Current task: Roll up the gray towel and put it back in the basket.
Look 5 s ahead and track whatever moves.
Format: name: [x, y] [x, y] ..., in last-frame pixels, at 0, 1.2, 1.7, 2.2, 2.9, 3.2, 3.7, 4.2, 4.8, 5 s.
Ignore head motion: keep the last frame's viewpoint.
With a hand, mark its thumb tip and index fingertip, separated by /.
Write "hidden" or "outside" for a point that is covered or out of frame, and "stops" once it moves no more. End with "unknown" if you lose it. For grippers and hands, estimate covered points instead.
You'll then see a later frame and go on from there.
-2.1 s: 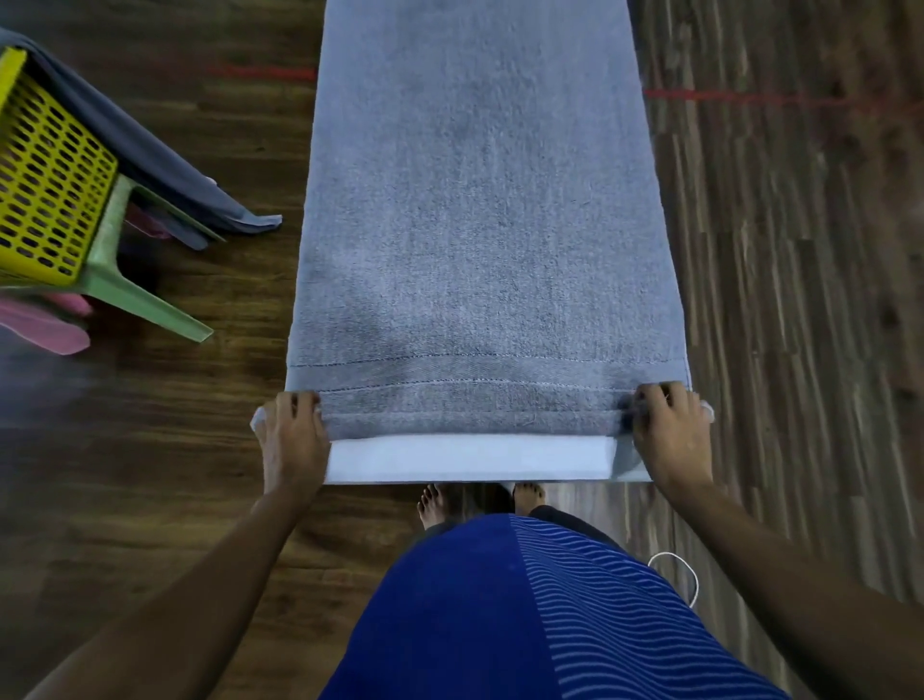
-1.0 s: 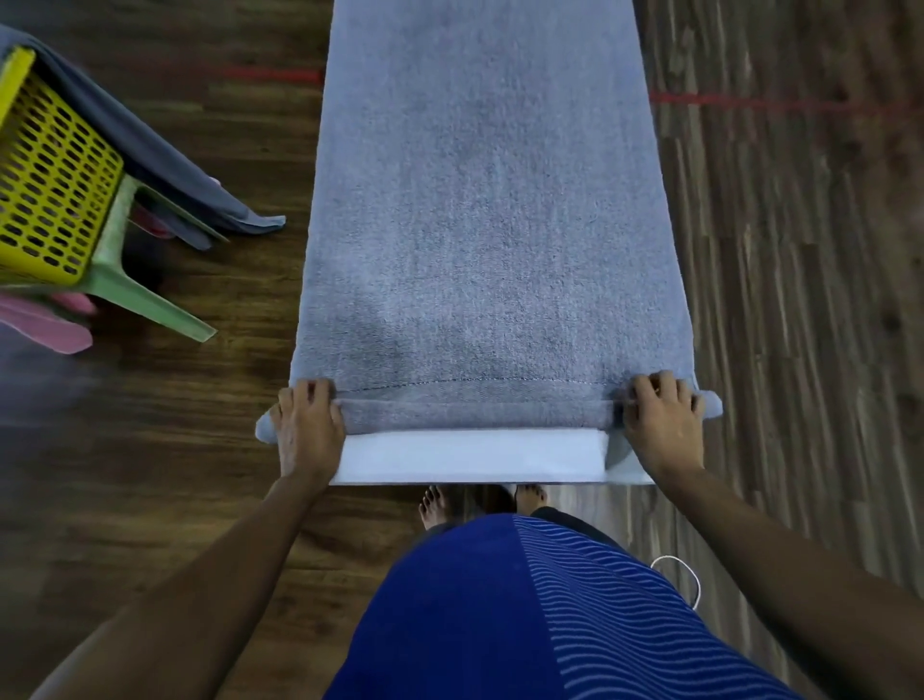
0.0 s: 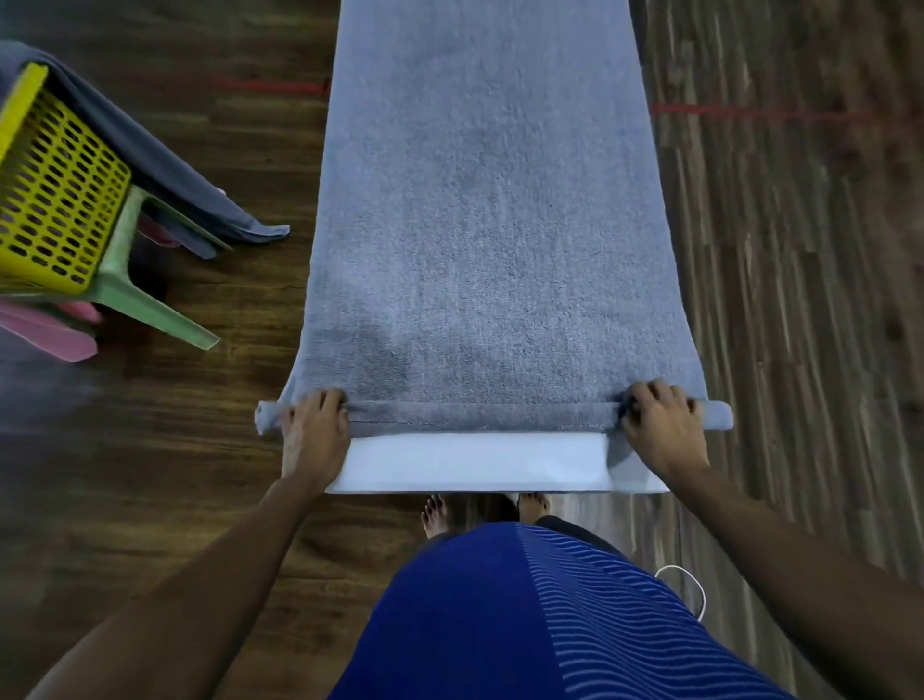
left hand: [336, 413]/[338, 408] [309, 441]/[304, 393] [314, 426]/[321, 424] [312, 427]/[314, 400] [319, 411]/[324, 420] [319, 407]/[321, 390] [347, 413]/[351, 417] [364, 442]/[369, 408] [348, 389]/[344, 375] [349, 408]/[358, 383]
right hand: [635, 417]/[638, 406] [626, 432]/[617, 405] [630, 420]/[621, 406] [656, 417]/[653, 401] [654, 414]/[655, 417] [655, 401]/[654, 389] [616, 411]/[611, 399] [604, 430]/[598, 398] [620, 390]/[616, 374] [612, 424]/[601, 384]

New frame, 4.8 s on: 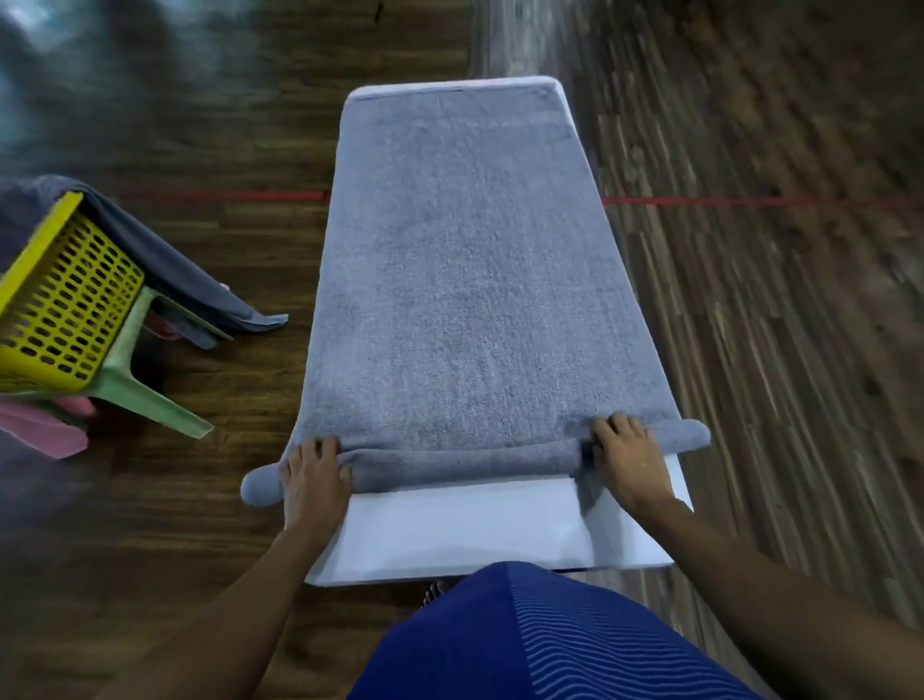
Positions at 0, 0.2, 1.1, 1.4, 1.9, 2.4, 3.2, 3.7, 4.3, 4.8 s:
gray towel: [471, 283] [469, 282] [478, 299] [481, 301] [484, 311] [483, 331] [480, 322] [479, 320] [474, 315] [476, 328]
left hand: [341, 473]/[337, 459] [342, 492]/[351, 466] [363, 469]/[365, 464] [362, 520]/[363, 474] [385, 498]/[393, 470] [361, 525]/[366, 510] [349, 530]/[358, 493] [354, 477]/[361, 474] [352, 482]/[358, 470] [352, 471]/[357, 468]
right hand: [606, 461]/[601, 445] [603, 496]/[588, 455] [619, 462]/[623, 458] [615, 506]/[606, 472] [651, 534]/[642, 503] [641, 522]/[636, 513] [631, 504]/[618, 478] [629, 465]/[630, 453] [606, 463]/[599, 453] [615, 465]/[611, 454]

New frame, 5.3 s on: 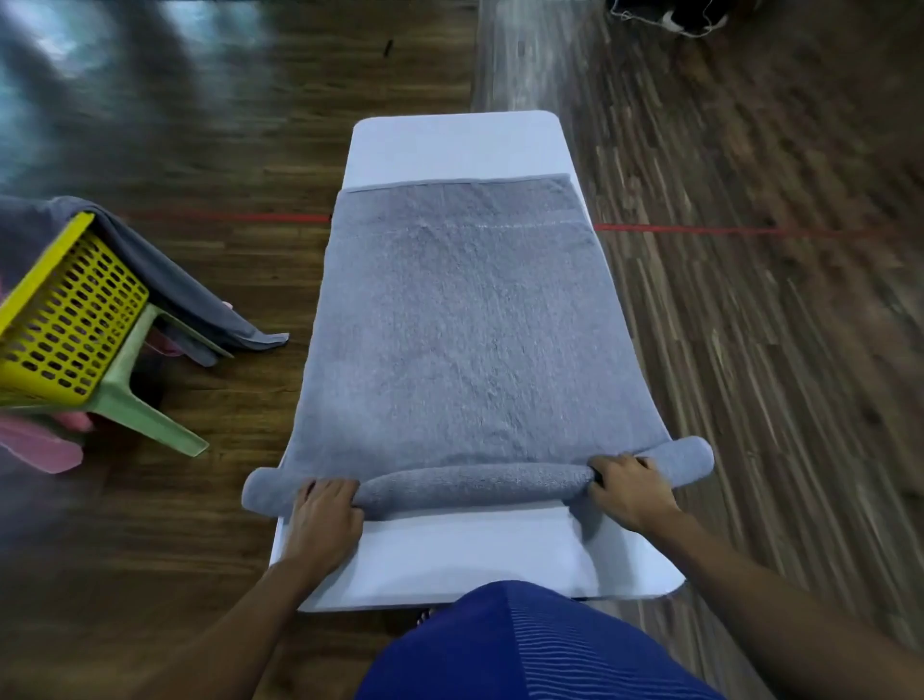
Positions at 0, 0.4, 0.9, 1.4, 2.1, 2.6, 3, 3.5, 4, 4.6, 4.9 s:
gray towel: [468, 352] [469, 356] [472, 359] [481, 402] [476, 413] [475, 406] [475, 404] [472, 387] [475, 394] [475, 389] [479, 423]
left hand: [352, 506]/[359, 501] [349, 497]/[352, 483] [368, 514]/[375, 480] [378, 543]/[387, 515] [346, 549]/[348, 550] [354, 557]/[351, 524] [355, 514]/[356, 502] [347, 511]/[356, 468] [349, 455]/[344, 434] [369, 467]/[371, 445] [367, 463]/[362, 461]
right hand: [595, 477]/[589, 467] [604, 504]/[595, 476] [630, 488]/[620, 477] [646, 559]/[647, 559] [610, 540]/[601, 528] [603, 564]/[595, 520] [597, 501]/[596, 489] [593, 502]/[587, 466] [598, 453]/[595, 432] [579, 456]/[568, 433] [579, 466]/[579, 448]

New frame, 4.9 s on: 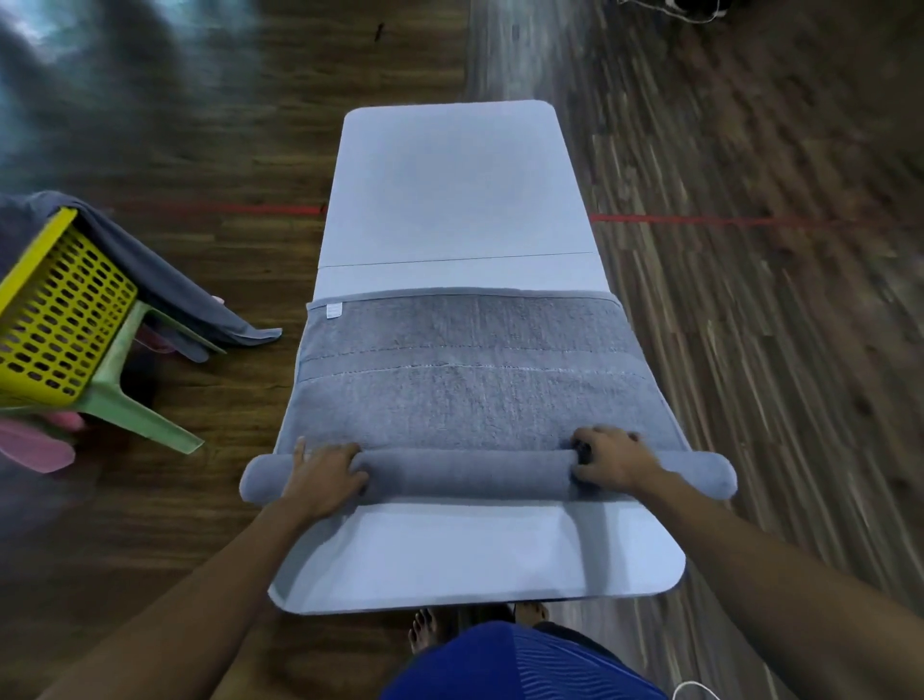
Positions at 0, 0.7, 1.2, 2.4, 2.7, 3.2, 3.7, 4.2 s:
gray towel: [476, 424] [473, 444] [474, 436] [475, 459] [474, 457] [473, 451] [478, 403] [488, 458]
left hand: [363, 466]/[358, 464] [369, 487]/[359, 487] [385, 486]/[384, 444] [382, 444]/[378, 437] [396, 486]/[393, 449] [398, 499]/[389, 441] [393, 425]/[377, 400] [464, 450]/[460, 433]
right hand: [577, 467]/[577, 448] [575, 484]/[575, 473] [551, 481]/[553, 438] [556, 438]/[558, 421] [550, 477]/[545, 435] [548, 476]/[549, 421] [541, 407]/[556, 383] [492, 421]/[525, 419]

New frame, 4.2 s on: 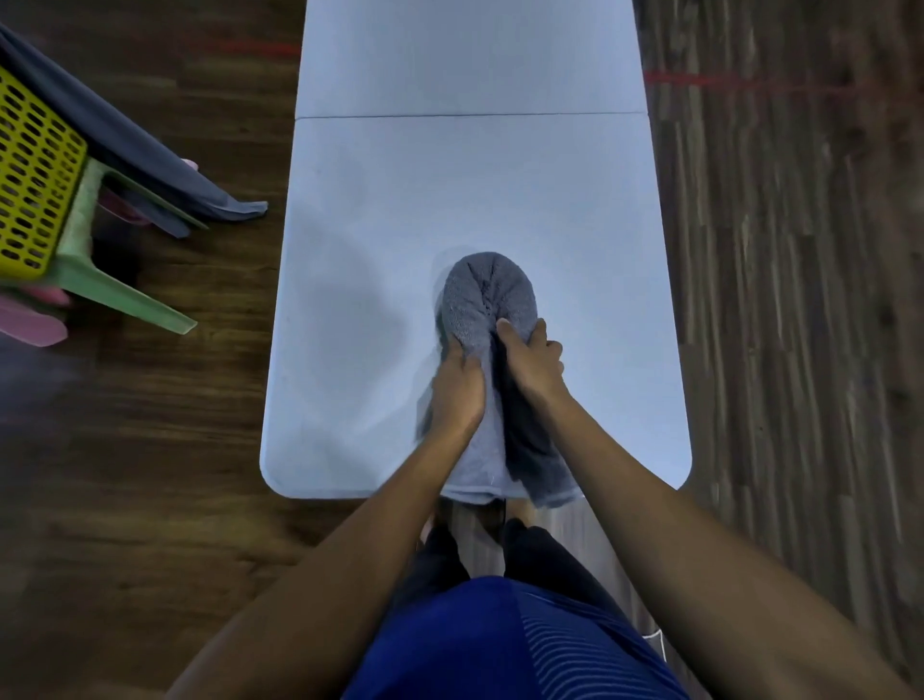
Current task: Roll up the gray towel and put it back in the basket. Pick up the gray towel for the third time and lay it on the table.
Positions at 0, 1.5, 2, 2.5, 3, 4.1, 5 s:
gray towel: [494, 361] [144, 400] outside outside outside outside outside
gray towel: [113, 136] [113, 136] [113, 136] [113, 136] [113, 136] [113, 136] outside
left hand: [469, 351]/[464, 332] outside outside outside outside outside outside
right hand: [502, 321]/[539, 319] outside outside outside outside outside outside

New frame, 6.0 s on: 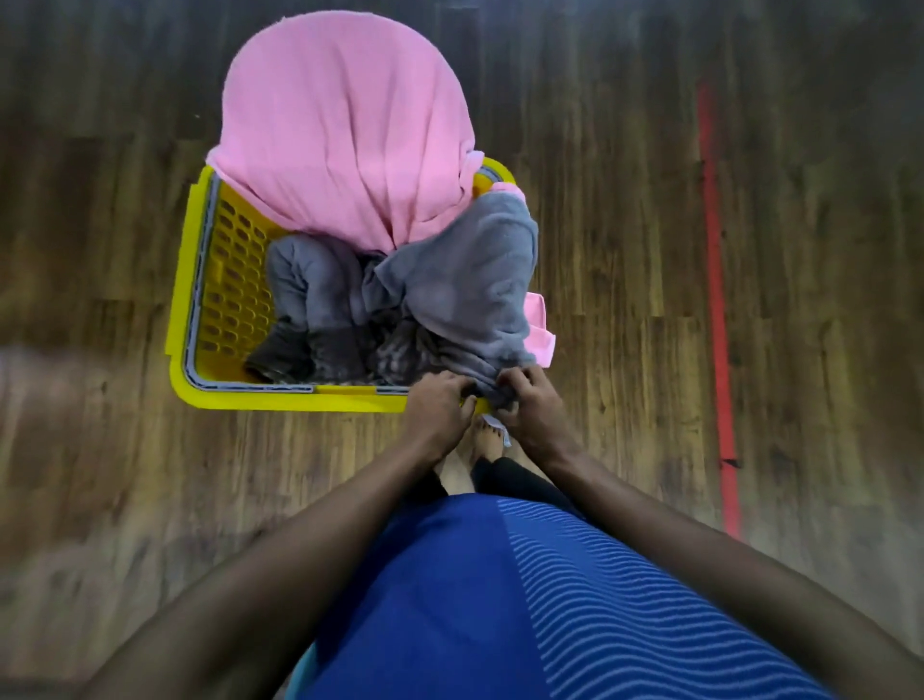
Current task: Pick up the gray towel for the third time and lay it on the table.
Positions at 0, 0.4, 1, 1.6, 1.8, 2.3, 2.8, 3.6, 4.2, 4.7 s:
gray towel: [465, 286] [467, 283] [474, 278] [468, 268] [474, 263] [477, 286] [478, 291] [491, 283] [501, 276] [493, 272]
left hand: [473, 399]/[475, 383] [473, 395]/[476, 365] [478, 325]/[483, 329] [478, 313]/[481, 322] [480, 305]/[483, 311] [474, 283]/[479, 293] [475, 285]/[482, 291] [487, 273]/[490, 284] [458, 249]/[466, 252] [521, 145]/[536, 157]
right hand: [494, 411]/[501, 392] [515, 380]/[511, 368] [544, 324]/[531, 319] [524, 344]/[519, 350] [533, 318]/[525, 326] [519, 338]/[522, 337] [485, 372]/[487, 369] [521, 283]/[528, 282] [552, 237]/[541, 240] [556, 223]/[567, 203]

